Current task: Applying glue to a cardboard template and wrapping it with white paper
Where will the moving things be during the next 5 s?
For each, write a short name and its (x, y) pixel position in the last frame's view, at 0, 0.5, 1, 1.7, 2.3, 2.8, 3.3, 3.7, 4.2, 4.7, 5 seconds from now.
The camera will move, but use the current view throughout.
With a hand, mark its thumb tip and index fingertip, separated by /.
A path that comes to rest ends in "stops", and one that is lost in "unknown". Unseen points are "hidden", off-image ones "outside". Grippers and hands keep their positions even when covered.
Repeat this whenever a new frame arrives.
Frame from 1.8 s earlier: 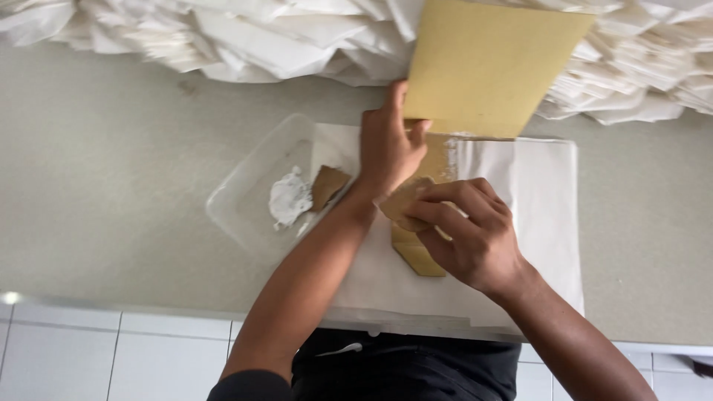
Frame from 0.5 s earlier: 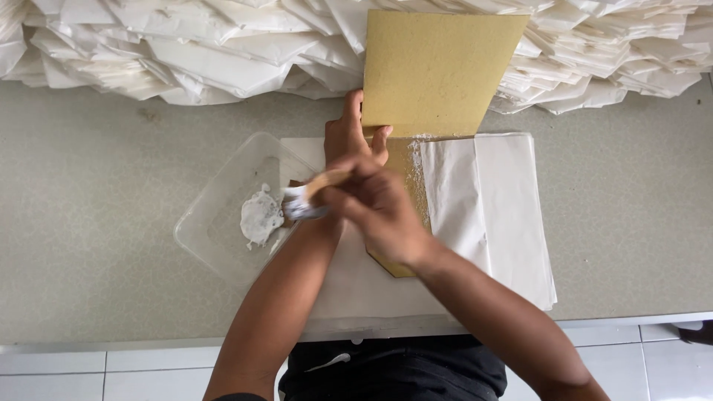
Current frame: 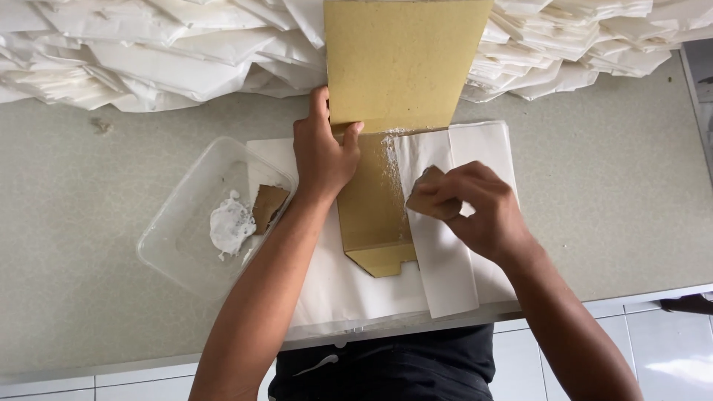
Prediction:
brown cardboard glue spreader: (430, 194) (428, 227) (428, 246) (426, 227) (419, 234) (429, 201) (207, 241) (204, 239) (261, 184) (425, 219) (423, 253)
left hand: (359, 125)/(333, 93) (361, 124)/(334, 95) (361, 125)/(332, 95) (359, 126)/(330, 95) (360, 124)/(332, 94) (356, 123)/(334, 102) (359, 121)/(334, 94) (358, 123)/(337, 94) (352, 120)/(319, 83) (357, 122)/(335, 99) (358, 122)/(335, 102)
right hand: (436, 198)/(436, 202) (433, 237)/(433, 234) (426, 250)/(430, 256) (436, 232)/(429, 240) (432, 236)/(426, 257) (425, 203)/(419, 198) (219, 224)/(209, 234) (193, 237)/(210, 235) (256, 200)/(239, 190) (424, 210)/(419, 216) (423, 248)/(425, 252)

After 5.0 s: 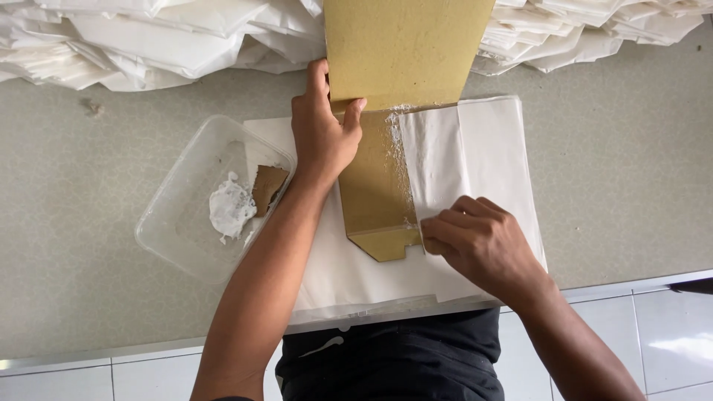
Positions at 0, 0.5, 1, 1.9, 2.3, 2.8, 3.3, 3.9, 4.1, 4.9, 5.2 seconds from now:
brown cardboard glue spreader: (428, 237) (416, 244) (425, 201) (424, 234) (424, 227) (431, 287) (432, 268) (423, 260) (427, 185) (501, 96) (497, 91)
right hand: (427, 232)/(430, 235) (424, 250)/(411, 248) (435, 212)/(410, 210) (427, 236)/(416, 240) (427, 227)/(413, 230) (438, 287)/(416, 296) (453, 289)/(417, 268) (440, 273)/(425, 254) (439, 195)/(425, 185) (509, 96)/(511, 95) (502, 92)/(506, 90)

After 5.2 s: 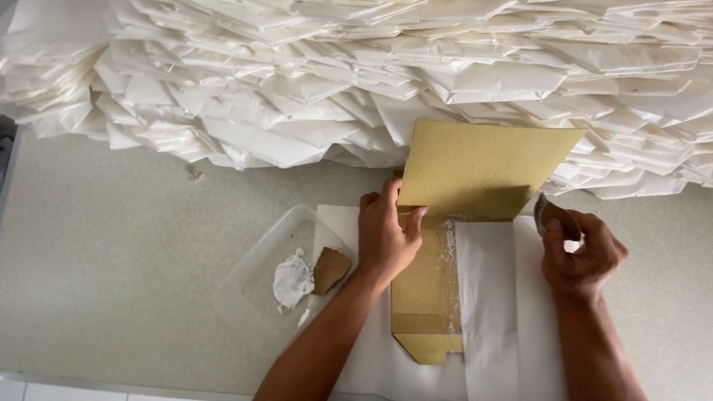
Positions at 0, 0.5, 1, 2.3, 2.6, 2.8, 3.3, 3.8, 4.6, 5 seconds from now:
brown cardboard glue spreader: (554, 217) (539, 220) (517, 224) (273, 308) (264, 296) (269, 280) (483, 261) (473, 325) outside outside
right hand: (558, 220)/(563, 218) (540, 221)/(542, 222) (530, 226)/(522, 210) (283, 288)/(276, 299) (271, 285)/(257, 280) (278, 270)/(266, 265) (474, 263)/(506, 257) (486, 332)/(471, 320) outside outside

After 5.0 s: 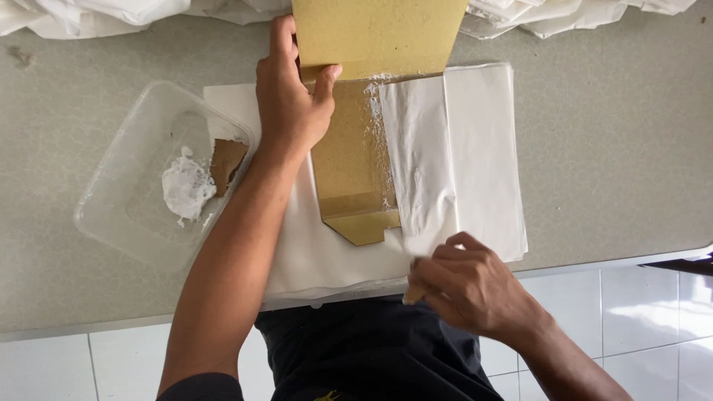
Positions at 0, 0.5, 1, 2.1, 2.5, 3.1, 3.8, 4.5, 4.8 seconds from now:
brown cardboard glue spreader: (418, 285) (416, 292) (427, 254) (434, 283) (404, 280) (119, 235) (156, 129) stops
yellow cardboard template: (372, 67) (373, 70) (374, 71) (371, 75) (371, 72) (376, 55) (374, 48) (369, 44) (367, 43)
right hand: (422, 277)/(422, 290) (421, 281)/(414, 282) (430, 254)/(429, 238) (445, 290)/(426, 272) (397, 272)/(399, 279) (164, 238)/(193, 242) (272, 135)/(281, 139) (415, 66)/(421, 70) (414, 73)/(418, 74)

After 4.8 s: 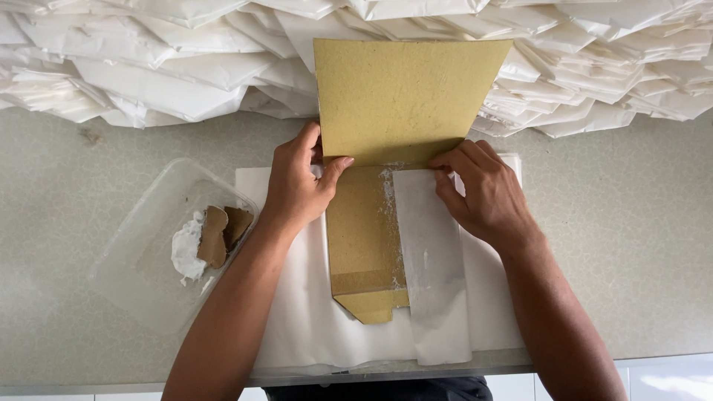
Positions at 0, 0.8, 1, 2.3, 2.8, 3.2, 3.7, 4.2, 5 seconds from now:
white paper sheet: (430, 261) (433, 263) (435, 264) (428, 263) (432, 265) (432, 265) (314, 262) (315, 267) (309, 273)
left hand: (352, 159)/(338, 143) (349, 157)/(334, 145) (350, 157)/(334, 146) (351, 166)/(322, 119) (327, 185)/(316, 156) (316, 206)/(302, 167) (303, 216)/(302, 173) (294, 241)/(248, 182) (289, 246)/(265, 200)
right hand: (435, 171)/(438, 171) (456, 178)/(446, 174) (458, 171)/(449, 174) (438, 164)/(445, 162) (451, 157)/(456, 163) (459, 152)/(469, 147) (469, 148)/(480, 139) (467, 146)/(479, 146) (452, 157)/(468, 155)

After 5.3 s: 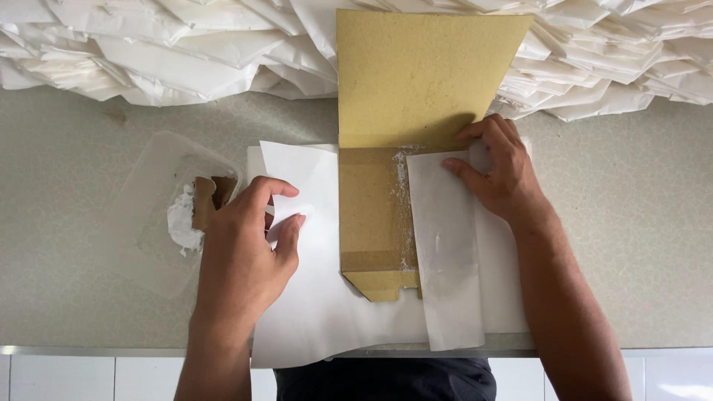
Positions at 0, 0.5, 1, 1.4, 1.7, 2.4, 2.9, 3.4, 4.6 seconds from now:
white paper sheet: (316, 247) (320, 252) (321, 253) (352, 288) (391, 288) (412, 280) (413, 279) (412, 279) (419, 277)
left hand: (294, 218)/(292, 194) (303, 221)/(300, 202) (308, 224)/(306, 206) (386, 215)/(367, 166) (417, 212)/(407, 175) (417, 216)/(418, 184) (416, 214)/(419, 185) (416, 213)/(413, 187) (418, 220)/(429, 201)
right hand: (445, 160)/(462, 138) (462, 154)/(460, 141) (458, 155)/(459, 140) (455, 155)/(460, 141) (458, 153)/(459, 140) (454, 151)/(458, 145) (452, 154)/(458, 143) (453, 155)/(458, 143) (447, 162)/(457, 143)

